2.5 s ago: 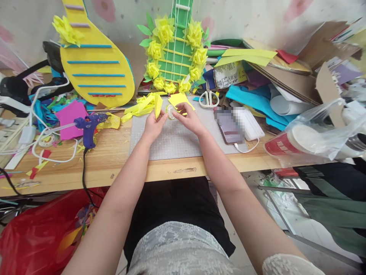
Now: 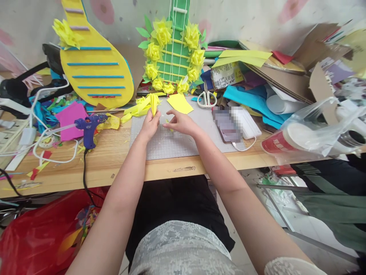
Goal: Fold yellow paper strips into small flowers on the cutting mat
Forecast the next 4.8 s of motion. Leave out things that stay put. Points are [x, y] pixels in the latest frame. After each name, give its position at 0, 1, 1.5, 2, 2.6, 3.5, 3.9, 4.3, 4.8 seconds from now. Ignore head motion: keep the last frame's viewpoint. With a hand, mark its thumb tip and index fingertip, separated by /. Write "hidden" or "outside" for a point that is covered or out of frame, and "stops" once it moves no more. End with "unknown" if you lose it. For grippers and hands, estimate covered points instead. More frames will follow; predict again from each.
folded yellow paper strip: [154, 104] [156, 98] [161, 94] [164, 95] [161, 94] [160, 94] [152, 97] [150, 99] [140, 108]
small roll of clear tape: [171, 125] [165, 122] [167, 121] [168, 123] [165, 123] [167, 122] [164, 122] [163, 123] [161, 121]
white-handled scissors: [206, 97] [209, 94] [199, 114] [189, 114] [209, 102] [203, 103] stops
left hand: [163, 110]/[158, 114] [159, 108]/[159, 108] [166, 106]/[165, 103] [167, 108]/[168, 104] [165, 108]/[163, 106] [165, 106]/[164, 104] [156, 105]/[158, 105] [157, 106]/[157, 105] [157, 115]/[148, 113]
right hand: [162, 127]/[165, 116] [207, 96]/[215, 89] [198, 126]/[201, 113] [189, 125]/[196, 113] [206, 107]/[212, 105] [163, 109]/[167, 102] [167, 108]/[174, 102] [159, 108]/[166, 101] [165, 102]/[171, 98]

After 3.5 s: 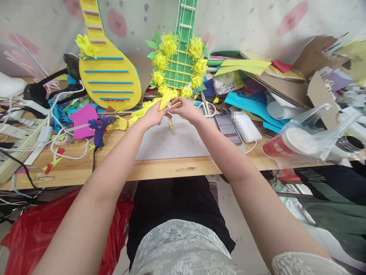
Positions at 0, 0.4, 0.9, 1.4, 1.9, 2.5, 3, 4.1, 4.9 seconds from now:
folded yellow paper strip: [166, 99] [158, 101] [156, 102] [146, 111] [145, 111] [148, 113] [148, 113] [150, 110] [149, 110]
left hand: [170, 109]/[169, 108] [161, 109]/[163, 108] [162, 109]/[162, 108] [162, 118]/[154, 116] [160, 114]/[155, 116] [164, 117]/[157, 117] [164, 116]/[156, 116] stops
right hand: [168, 112]/[172, 106] [171, 111]/[178, 105] [164, 111]/[171, 104] [170, 105]/[175, 102] [122, 122]/[116, 119] [113, 119]/[119, 115] [145, 105]/[142, 103] [166, 125]/[163, 116] [164, 125]/[166, 117]

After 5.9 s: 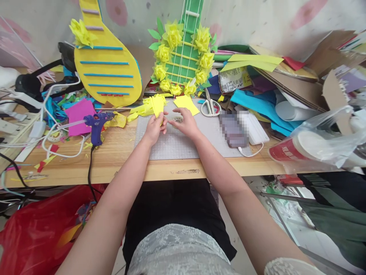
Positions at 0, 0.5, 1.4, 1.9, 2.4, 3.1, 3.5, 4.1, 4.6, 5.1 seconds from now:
folded yellow paper strip: [157, 106] [172, 114] [172, 115] [173, 116] [174, 118] [172, 121] [174, 118] [172, 114] [164, 111] [153, 107]
left hand: [165, 110]/[166, 114] [177, 123]/[174, 125] [176, 121]/[174, 124] [176, 123]/[176, 126] [177, 124]/[177, 129] [180, 124]/[179, 127] [182, 120]/[178, 127] [176, 119]/[176, 125] [165, 115]/[168, 120] [160, 114]/[159, 113]
right hand: [169, 122]/[172, 114] [171, 114]/[173, 116] [173, 109]/[181, 112] [173, 111]/[178, 113] [174, 115]/[175, 115] [174, 112]/[181, 117] [174, 111]/[181, 116] [169, 111]/[178, 115] [169, 108]/[171, 111] [174, 125]/[173, 117]

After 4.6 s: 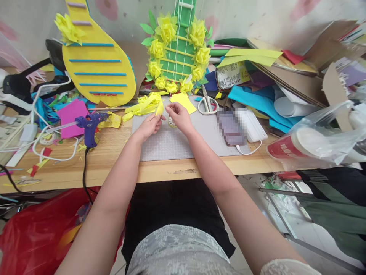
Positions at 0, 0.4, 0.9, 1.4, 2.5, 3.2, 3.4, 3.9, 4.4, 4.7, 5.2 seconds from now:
folded yellow paper strip: [160, 110] [148, 106] [152, 108] [155, 107] [157, 109] [167, 116] [166, 121] [169, 115] [162, 113] [163, 114] [165, 115]
left hand: [161, 114]/[163, 119] [155, 113]/[154, 112] [161, 115]/[159, 115] [163, 114]/[159, 116] [165, 114]/[161, 117] [170, 119]/[174, 123] [168, 114]/[174, 120] [171, 116]/[171, 120] [165, 112]/[167, 114] [165, 111]/[166, 114] [166, 115]/[167, 117]
right hand: [164, 107]/[167, 110] [170, 124]/[169, 116] [167, 119]/[169, 114] [168, 123]/[164, 116] [165, 117]/[168, 118] [167, 112]/[177, 111] [168, 112]/[178, 110] [169, 109]/[179, 107] [172, 104]/[177, 108] [164, 114]/[170, 117] [163, 115]/[171, 118]

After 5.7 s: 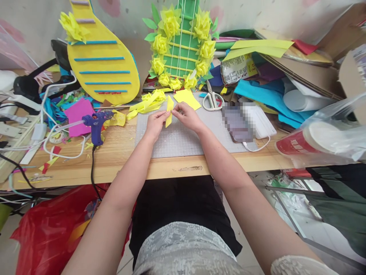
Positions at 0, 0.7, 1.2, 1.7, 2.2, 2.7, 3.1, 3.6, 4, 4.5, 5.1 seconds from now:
left hand: [172, 111]/[172, 115] [170, 112]/[172, 114] [171, 111]/[170, 115] [170, 110]/[170, 113] [170, 108]/[170, 110] [171, 110]/[169, 109] [171, 110]/[165, 113] [169, 111]/[168, 110] [164, 109]/[164, 110] [166, 107]/[164, 110] [170, 107]/[166, 111]
right hand: [168, 111]/[175, 114] [170, 112]/[175, 115] [169, 114]/[175, 114] [175, 115]/[174, 115] [170, 111]/[173, 113] [169, 112]/[171, 112] [169, 111]/[172, 113] [169, 112]/[170, 113] [166, 113]/[171, 109] [170, 111]/[173, 110] [170, 112]/[172, 111]

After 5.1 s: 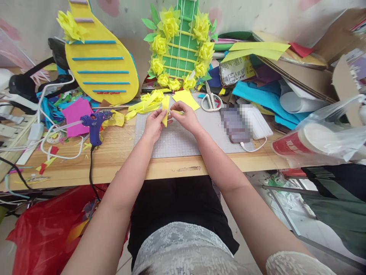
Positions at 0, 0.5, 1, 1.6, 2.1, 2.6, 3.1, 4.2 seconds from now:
right hand: [169, 113]/[171, 112] [168, 113]/[170, 113] [171, 113]/[170, 112] [168, 114]/[171, 112] [168, 113]/[170, 112] [167, 114]/[173, 109] [173, 108]/[180, 107] [170, 111]/[170, 112]

